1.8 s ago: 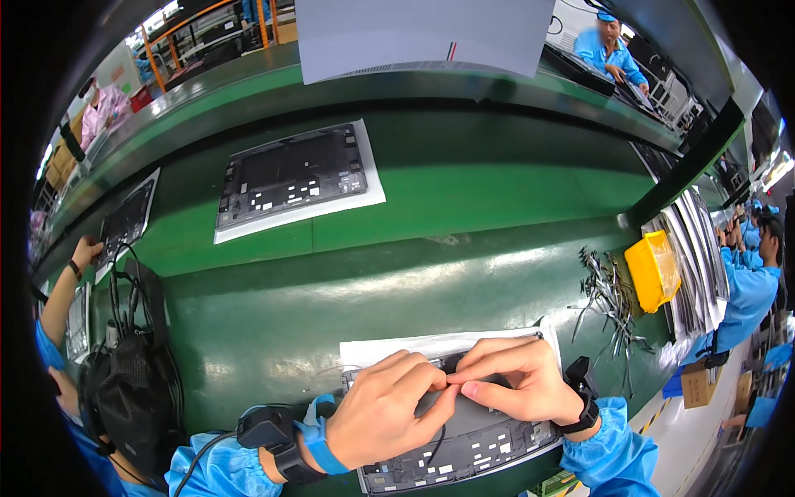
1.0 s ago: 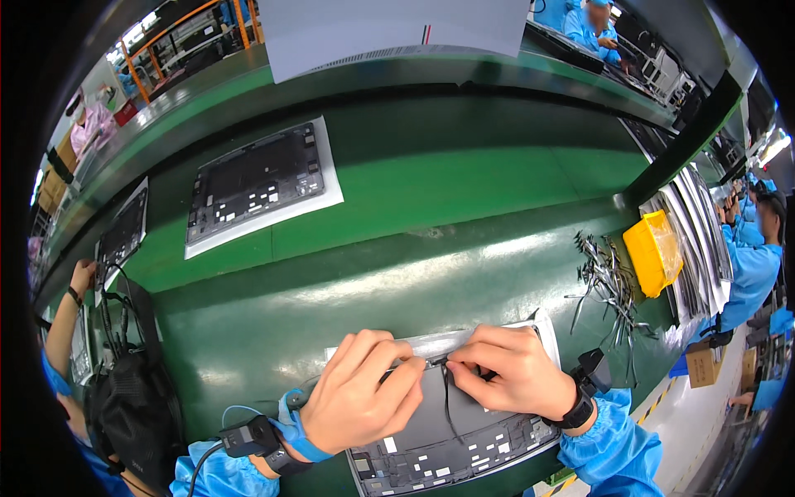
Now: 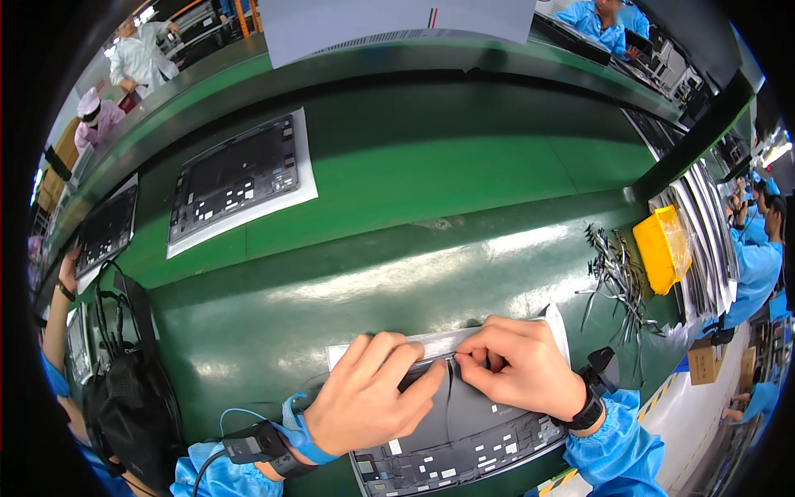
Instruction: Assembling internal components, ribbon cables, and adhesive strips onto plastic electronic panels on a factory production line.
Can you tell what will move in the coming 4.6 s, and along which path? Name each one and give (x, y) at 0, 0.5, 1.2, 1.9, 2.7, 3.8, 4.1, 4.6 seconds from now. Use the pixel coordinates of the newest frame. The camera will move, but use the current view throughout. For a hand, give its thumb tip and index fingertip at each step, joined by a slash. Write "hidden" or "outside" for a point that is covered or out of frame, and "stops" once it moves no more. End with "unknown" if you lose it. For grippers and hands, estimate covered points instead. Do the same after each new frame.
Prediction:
dark plastic panel: (453, 420) (453, 420) (453, 420) (453, 401) (403, 227) (432, 135) stops
dark plastic panel: hidden hidden hidden (705, 222) (705, 222) (703, 222) (710, 220) (717, 285)
white protective sheet: (441, 342) (441, 342) (441, 342) (452, 321) (449, 178) (458, 167) stops
white protective sheet: hidden hidden hidden hidden (740, 252) (722, 281) (727, 280) (753, 371)
black ribbon cable: (448, 400) (451, 398) (455, 391) (473, 367) hidden hidden hidden hidden
left hand: (417, 390)/(432, 366) (431, 370)/(429, 364) (424, 371)/(429, 364) (404, 352)/(392, 329) (373, 169)/(365, 166) (699, 208)/(686, 220) (711, 195)/(705, 206) (734, 215)/(733, 225)
right hand: (467, 359)/(466, 352) (463, 357)/(468, 355) (463, 360)/(467, 353) (520, 296)/(526, 293) (498, 281)/(508, 289) (577, 317)/(569, 299) (563, 308)/(555, 282) (462, 273)/(461, 263)

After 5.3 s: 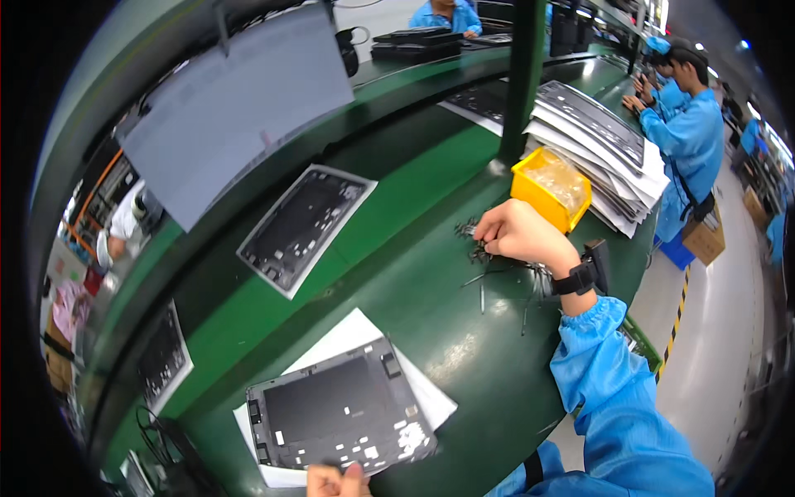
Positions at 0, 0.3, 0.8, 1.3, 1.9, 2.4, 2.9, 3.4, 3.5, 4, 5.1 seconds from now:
dark plastic panel: (338, 413) (427, 404) (487, 385) (485, 427) (499, 419) (499, 419) (499, 419) (499, 419) (499, 419) (499, 419) (508, 388)
white protective sheet: (353, 331) (440, 323) (478, 311) (466, 316) (487, 291) (487, 291) (487, 291) (487, 291) (487, 291) (487, 291) (472, 304)
black ribbon cable: hidden (509, 223) (517, 220) (447, 396) (452, 385) (456, 375) (463, 362) (465, 358) (467, 356) (473, 347) (485, 337)
left hand: (355, 466)/(339, 476) (448, 479)/(443, 460) (450, 407)/(424, 364) (394, 409)/(388, 381) (420, 386)/(419, 362) (432, 382)/(438, 356) (444, 349)/(442, 339) (448, 343)/(442, 343) (450, 342)/(443, 344) (453, 342)/(450, 334) (461, 372)/(434, 334)
right hand: (490, 246)/(478, 239) (505, 212)/(503, 208) (524, 209)/(515, 202) (441, 370)/(434, 370) (447, 355)/(442, 353) (461, 339)/(454, 334) (465, 335)/(471, 327) (465, 330)/(472, 322) (467, 331)/(476, 321) (474, 328)/(484, 314) (478, 272)/(478, 269)

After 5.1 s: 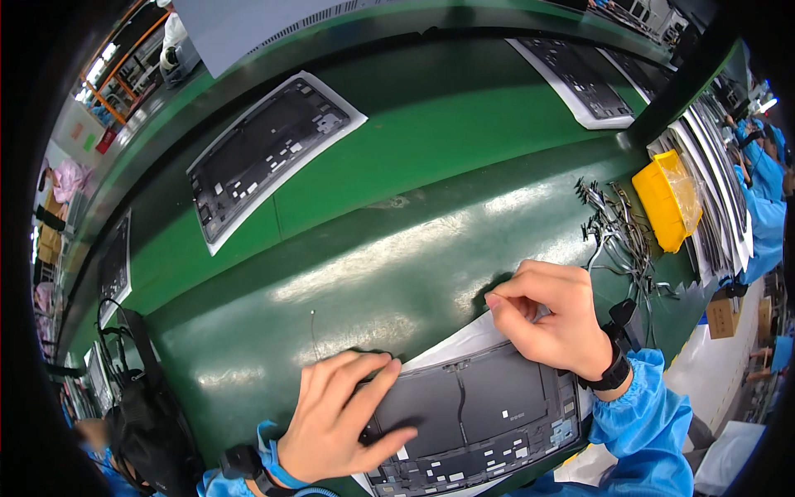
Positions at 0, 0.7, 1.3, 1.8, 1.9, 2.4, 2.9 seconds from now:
dark plastic panel: (470, 420) (474, 403) (417, 203) (454, 89) (433, 98) stops
dark plastic panel: (575, 80) (575, 80) (575, 80) (575, 80) (575, 80) (572, 75) (591, 124)
white protective sheet: (470, 338) (471, 330) (479, 117) (511, 31) (435, 143) stops
white protective sheet: (574, 106) (574, 106) (574, 106) (574, 106) (574, 106) (539, 70) (640, 115)
black ribbon cable: (461, 404) (480, 430) (419, 189) hidden hidden hidden hidden
left hand: (408, 430)/(391, 372) (423, 383)/(406, 362) (369, 146)/(360, 148) (416, 53)/(405, 54) (459, 40)/(440, 45) (556, 133)/(567, 117) (570, 193)/(574, 181)
right hand: (497, 308)/(499, 304) (516, 290)/(510, 287) (531, 270)/(530, 271) (476, 294)/(478, 295) (464, 312)/(473, 309) (501, 274)/(502, 273) (615, 158)/(604, 159)

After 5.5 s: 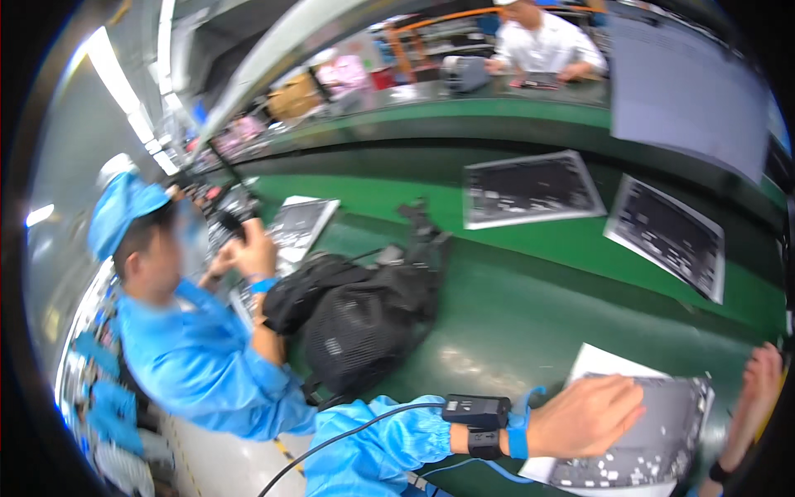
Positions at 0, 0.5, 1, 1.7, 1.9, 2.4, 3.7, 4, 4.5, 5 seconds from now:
dark plastic panel: (631, 432) (591, 447) (602, 457) stops
white protective sheet: (599, 362) (557, 373) stops
black ribbon cable: hidden (662, 379) (657, 389) (662, 417) (665, 413) (661, 410) (678, 412) (679, 411) stops
left hand: (625, 409)/(626, 397) (633, 402)/(648, 371) (644, 398)/(648, 388) (650, 412)/(656, 406) (654, 401)/(659, 395) (643, 398)/(660, 388) (650, 399)/(669, 388) (662, 388)/(670, 380) (665, 391)/(673, 386) (669, 387)/(677, 382)

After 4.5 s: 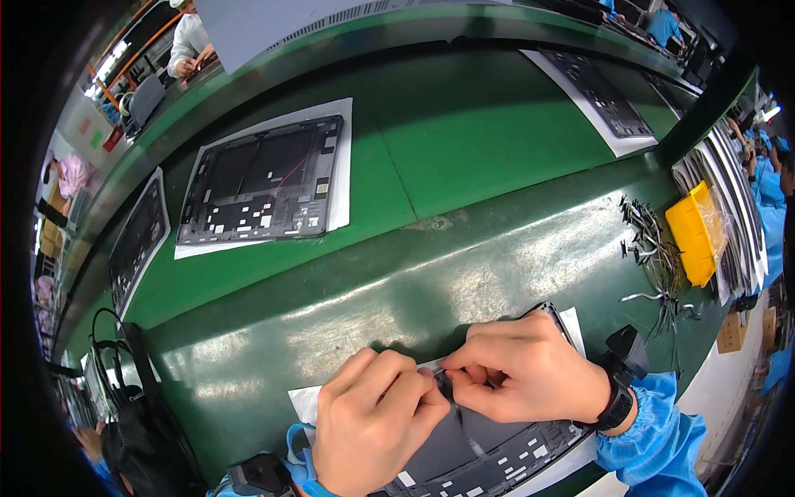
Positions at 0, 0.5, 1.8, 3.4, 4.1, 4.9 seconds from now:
dark plastic panel: (462, 425) (462, 425) (472, 336) (442, 124) stops
dark plastic panel: (598, 96) (598, 96) (598, 96) (577, 131) (463, 407) (580, 410)
white protective sheet: (304, 401) (304, 401) (534, 424) (481, 160) stops
white protective sheet: (619, 144) (619, 144) (619, 144) (509, 199) (440, 312) (617, 288)
black ribbon cable: (462, 425) (471, 420) (483, 321) hidden (429, 105) (429, 105)
left hand: (424, 390)/(422, 389) (428, 381)/(429, 377) (395, 274)/(374, 275) (535, 145)/(529, 134) (539, 485)/(533, 457) (531, 371)/(544, 358)
right hand: (454, 376)/(454, 369) (466, 368)/(472, 364) (596, 240)/(603, 243) (654, 232)/(648, 223) (657, 200)/(651, 189) (624, 336)/(620, 327)

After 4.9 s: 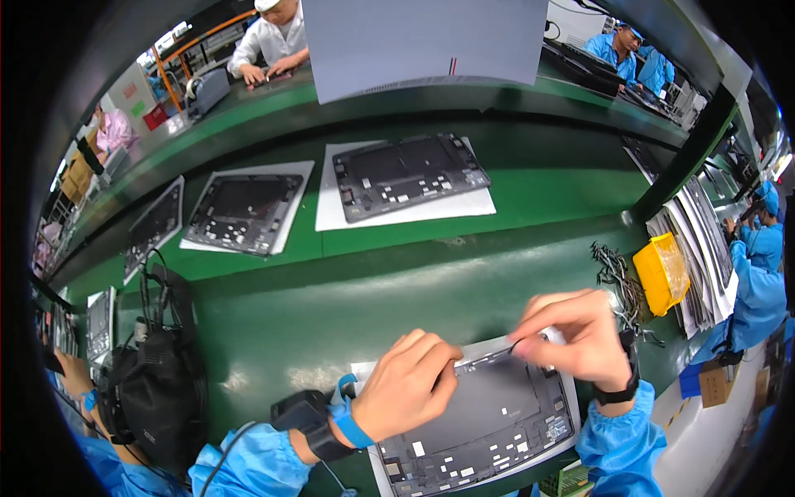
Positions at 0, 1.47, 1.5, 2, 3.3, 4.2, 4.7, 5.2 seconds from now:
black ribbon cable: (514, 348) (486, 395) (493, 392) (519, 384) (538, 378) (557, 364) (565, 363) (574, 356)
left hand: (446, 368)/(454, 358) (466, 361)/(473, 354) (467, 361)/(474, 355) (483, 371)/(494, 358) (506, 370)/(525, 349) (522, 359)/(543, 340) (537, 360)/(553, 337) (542, 350)/(559, 331)
right hand: (520, 348)/(512, 338) (511, 363)/(514, 358) (511, 363)/(515, 358) (516, 356)/(526, 352) (539, 343)/(547, 335) (557, 334)/(564, 328) (562, 332)/(570, 325) (570, 329)/(578, 320)

